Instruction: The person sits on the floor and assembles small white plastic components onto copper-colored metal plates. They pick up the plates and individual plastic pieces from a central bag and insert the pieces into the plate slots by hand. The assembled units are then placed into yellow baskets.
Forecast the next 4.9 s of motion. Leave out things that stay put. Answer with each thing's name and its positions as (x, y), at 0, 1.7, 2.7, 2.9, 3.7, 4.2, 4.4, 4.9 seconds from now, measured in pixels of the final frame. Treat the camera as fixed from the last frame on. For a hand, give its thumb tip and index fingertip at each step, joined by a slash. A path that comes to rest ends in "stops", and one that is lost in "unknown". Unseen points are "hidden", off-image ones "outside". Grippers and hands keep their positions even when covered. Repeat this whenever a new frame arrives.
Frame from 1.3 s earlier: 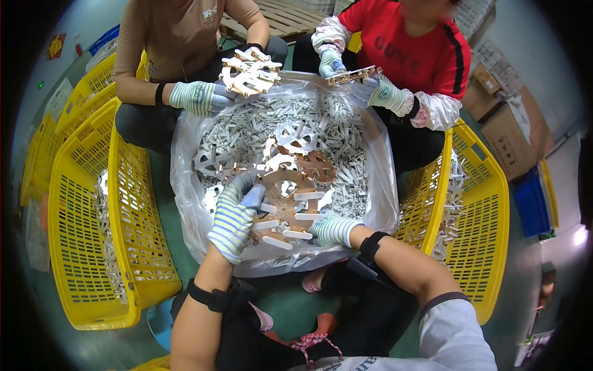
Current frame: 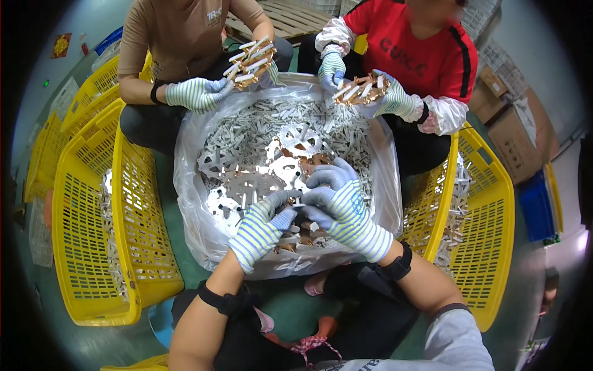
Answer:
round copper plate fitted with white pieces: (298, 227) (284, 214) (305, 230) (305, 231) (301, 228) (305, 230) (300, 233) (302, 224)
small white plastic strip: (298, 205) hidden hidden hidden hidden hidden hidden (281, 209)
small white plastic strip: hidden hidden (300, 199) hidden hidden hidden (303, 211) (301, 189)
left hand: (295, 208)/(297, 194) (262, 193)/(264, 183) (289, 211)/(293, 196) (294, 216)/(299, 199) (290, 214)/(294, 196) (299, 215)/(297, 203) (292, 206)/(292, 200) (282, 213)/(281, 198)
right hand: (309, 214)/(304, 198) (308, 230)/(307, 222) (313, 206)/(305, 186) (314, 201)/(308, 190) (307, 218)/(303, 208) (304, 220)/(300, 211) (304, 216)/(303, 191) (320, 194)/(312, 181)

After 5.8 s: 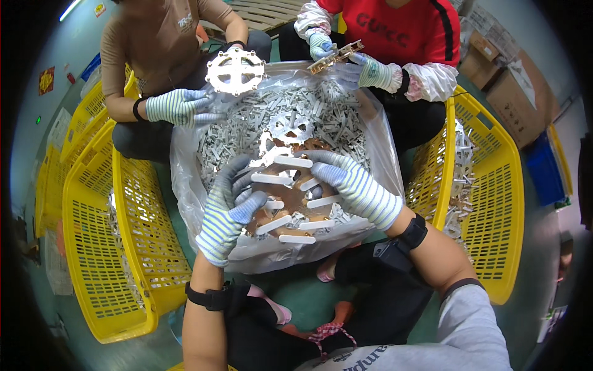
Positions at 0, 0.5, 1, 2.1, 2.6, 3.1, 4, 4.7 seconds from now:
round copper plate fitted with white pieces: (291, 198) (290, 188) (292, 178) (491, 218) (473, 228) hidden hidden hidden
small white plastic strip: (271, 179) (274, 163) (279, 151) hidden hidden hidden hidden hidden
small white plastic strip: (293, 161) (299, 149) (306, 141) hidden hidden hidden hidden hidden
left hand: (260, 193)/(250, 165) (257, 193)/(251, 171) (272, 200)/(271, 186) (206, 173)/(207, 154) (182, 184)/(178, 177) outside outside outside
right hand: (314, 168)/(300, 159) (321, 158)/(307, 150) (326, 152)/(312, 145) (500, 213)/(500, 210) (475, 228)/(476, 228) (446, 217)/(447, 208) (311, 290)/(304, 258) (251, 305)/(243, 262)

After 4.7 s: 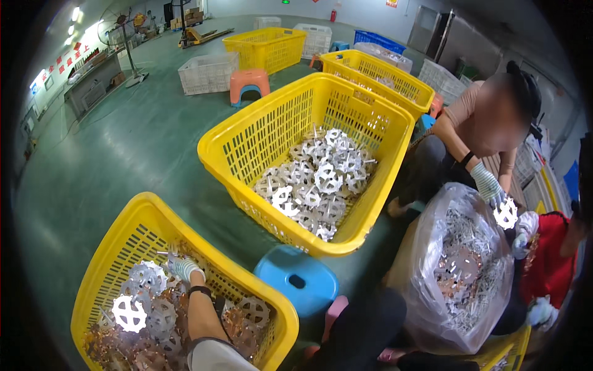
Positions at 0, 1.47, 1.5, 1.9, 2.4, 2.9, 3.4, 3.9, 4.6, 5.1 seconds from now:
round slotted copper plate: (183, 256) (459, 292) (461, 289) (477, 282) (480, 299) (484, 275) (484, 280) (481, 300) (471, 295) (480, 294)
round slotted copper plate: hidden (460, 274) (463, 272) (465, 248) (470, 263) stops
small white plastic strip: hidden hidden hidden hidden hidden hidden (485, 303) (495, 296) (489, 294) (490, 294)
left hand: (181, 255)/(171, 253) (458, 288)/(458, 267) (461, 285)/(462, 264) (477, 274)/(472, 257) (489, 281)/(488, 278) (490, 257)/(488, 252) (489, 264)/(490, 263) (492, 286)/(485, 293) (480, 286)/(476, 286) (485, 290)/(483, 289)
right hand: (429, 322)/(442, 298) (504, 302)/(494, 290) (508, 295)/(497, 285) (507, 274)/(493, 265) (500, 296)/(490, 285) (434, 332)/(432, 322) (484, 306)/(480, 301) (497, 300)/(491, 289) (496, 299)/(493, 295) (491, 298)/(489, 296)

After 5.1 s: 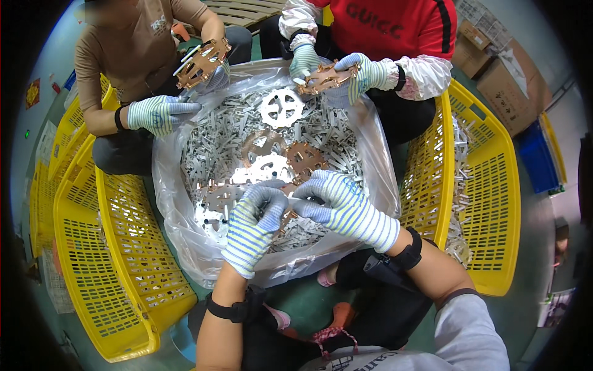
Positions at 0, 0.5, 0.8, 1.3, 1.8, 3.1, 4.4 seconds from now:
round slotted copper plate: (282, 215) (293, 222) (283, 214) (298, 222) (292, 224) (295, 223) (288, 217)
small white plastic strip: hidden hidden hidden hidden hidden (300, 197) (285, 215)
left hand: (282, 202)/(280, 198) (281, 203)/(282, 185) (291, 212)/(286, 188) (284, 198)/(279, 189) (279, 209)/(273, 188) (291, 215)/(278, 183) (300, 227)/(292, 198)
right hand: (300, 209)/(299, 197) (303, 215)/(293, 203) (303, 216)/(294, 203) (303, 218)/(305, 182) (312, 206)/(312, 180) (310, 210)/(311, 196) (305, 231)/(297, 215)

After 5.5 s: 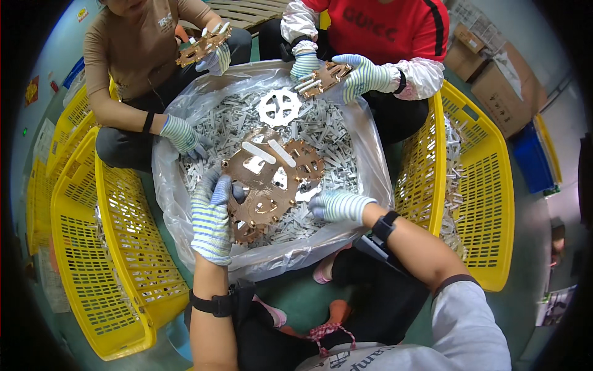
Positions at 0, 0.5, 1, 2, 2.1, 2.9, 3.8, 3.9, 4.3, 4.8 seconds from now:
round slotted copper plate: (259, 188) (256, 199) (292, 212) (271, 206) (270, 206) (264, 195) (291, 204) (289, 202) (283, 203) (274, 194)
small white plastic strip: (282, 153) (282, 171) hidden (302, 194) (301, 194) hidden hidden hidden hidden (303, 174)
small white plastic strip: (258, 152) (267, 167) hidden (288, 189) (287, 188) hidden hidden hidden hidden (288, 163)
small white plastic strip: hidden hidden hidden hidden hidden hidden (287, 199) (287, 197) (273, 191) (258, 184)
left hand: (227, 177)/(226, 167) (234, 182)/(231, 169) (279, 198)/(280, 181) (263, 184)/(257, 180) (257, 182)/(252, 179) (257, 192)/(254, 175) (283, 197)/(285, 176) (288, 198)/(285, 174) (295, 201)/(286, 187) (253, 190)/(255, 175)
right hand: (312, 211)/(308, 203) (302, 207)/(299, 201) (304, 192)/(291, 173) (312, 177)/(307, 170) (313, 175)/(309, 170) (324, 175)/(320, 165) (299, 203)/(296, 190) (300, 205)/(295, 191) (298, 215)/(290, 200) (332, 216)/(320, 211)

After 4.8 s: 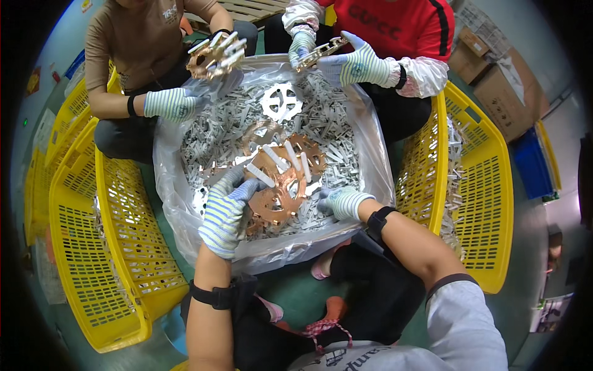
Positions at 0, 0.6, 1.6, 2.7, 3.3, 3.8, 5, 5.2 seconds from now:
round slotted copper plate: (276, 185) (272, 206) (281, 170) (264, 189) (292, 214) (294, 210) (282, 196) (294, 205)
small white plastic strip: (306, 167) (298, 187) (314, 185) hidden hidden hidden hidden hidden
small white plastic strip: (292, 155) (280, 181) (316, 158) hidden hidden hidden hidden hidden
small white plastic strip: hidden hidden hidden hidden (300, 174) (327, 148) (318, 153) (309, 167)
left hand: (255, 181)/(257, 167) (254, 185)/(254, 177) (263, 188)/(262, 166) (261, 178)/(257, 162) (284, 184)/(284, 185) (284, 181)/(284, 183) (283, 190)/(276, 164) (278, 185)/(278, 168)
right hand: (332, 211)/(321, 206) (324, 167)/(314, 155) (315, 167)/(312, 134) (318, 165)/(321, 161) (295, 186)/(290, 172) (322, 154)/(308, 159) (318, 162)/(309, 158) (311, 183)/(304, 161)

